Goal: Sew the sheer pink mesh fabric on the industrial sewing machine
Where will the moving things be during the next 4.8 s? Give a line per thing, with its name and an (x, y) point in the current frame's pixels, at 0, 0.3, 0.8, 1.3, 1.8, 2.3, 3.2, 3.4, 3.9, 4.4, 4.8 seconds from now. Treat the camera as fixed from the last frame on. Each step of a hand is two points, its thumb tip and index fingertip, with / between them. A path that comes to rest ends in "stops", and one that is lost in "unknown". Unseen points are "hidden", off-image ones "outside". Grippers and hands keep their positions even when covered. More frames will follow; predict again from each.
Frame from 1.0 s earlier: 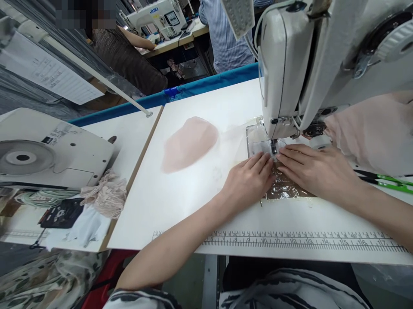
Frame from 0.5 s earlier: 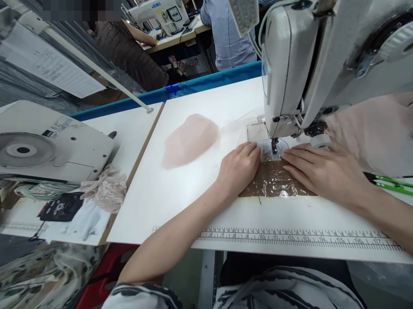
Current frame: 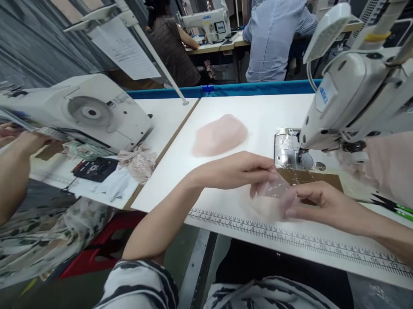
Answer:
sheer pink mesh piece: (270, 196) (236, 195) (228, 136) (229, 139) (227, 141) (224, 139) stops
sheer pink mesh piece: hidden hidden hidden hidden hidden hidden outside outside (403, 242) (297, 221) (282, 209)
left hand: (277, 176)/(266, 190) (220, 183)/(219, 181) (217, 113)/(218, 116) (219, 119)/(223, 117) (217, 121)/(216, 119) (216, 116)/(216, 116) (329, 201)/(331, 197) (407, 207)/outside outside/(382, 237) (330, 191)/(299, 211) (288, 180)/(289, 191)
right hand: (283, 212)/(276, 204) (243, 185)/(245, 192) (234, 118)/(236, 123) (241, 123)/(240, 119) (240, 126)/(245, 123) (281, 162)/(266, 159) outside outside outside (328, 222)/(353, 221) (321, 191)/(313, 188)

